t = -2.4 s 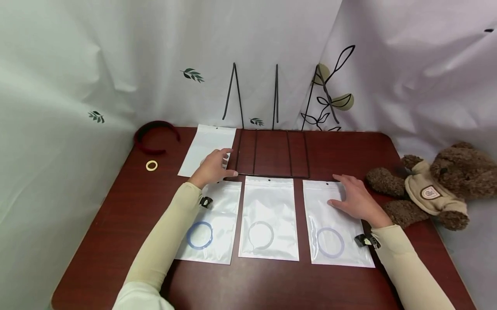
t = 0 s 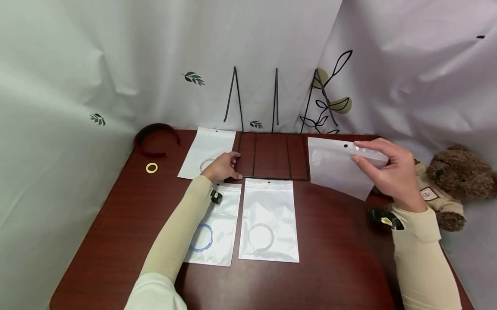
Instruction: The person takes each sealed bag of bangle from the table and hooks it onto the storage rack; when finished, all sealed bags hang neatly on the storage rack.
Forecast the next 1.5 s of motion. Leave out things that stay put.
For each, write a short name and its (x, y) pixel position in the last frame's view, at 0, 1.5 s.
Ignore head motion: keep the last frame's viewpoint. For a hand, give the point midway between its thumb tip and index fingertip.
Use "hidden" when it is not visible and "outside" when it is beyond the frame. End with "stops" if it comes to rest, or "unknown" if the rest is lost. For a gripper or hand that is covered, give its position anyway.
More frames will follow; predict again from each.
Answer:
white sealed bag with purple bangle: (344, 168) (320, 128)
right hand: (355, 151) (333, 98)

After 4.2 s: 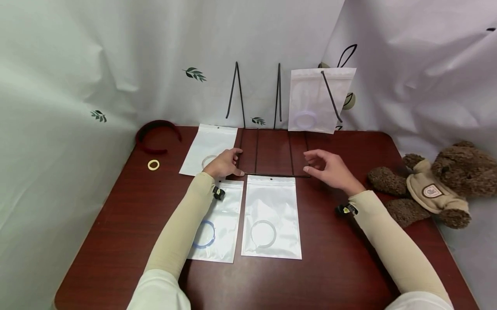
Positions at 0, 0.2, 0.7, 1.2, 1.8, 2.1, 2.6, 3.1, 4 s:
white sealed bag with white bangle: (271, 216) (271, 216) (271, 216) (270, 218) (282, 206) (287, 199) (292, 179) (286, 154) (278, 133)
right hand: (302, 162) (294, 172) (284, 189) (284, 189) (297, 172) (302, 168) (305, 150) (298, 130) (293, 103)

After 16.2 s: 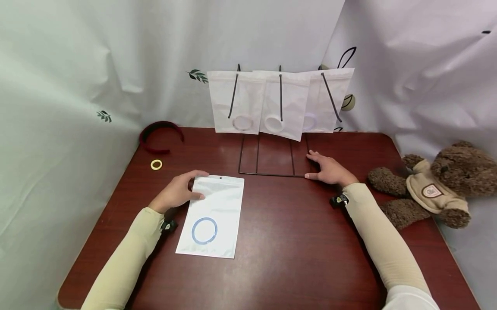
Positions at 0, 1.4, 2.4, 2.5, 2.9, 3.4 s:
white sealed bag with blue bangle: (213, 215) (228, 180) (232, 142) (232, 139) (233, 140) (236, 122)
left hand: (201, 187) (211, 148) (208, 114) (209, 113) (210, 108) (215, 93)

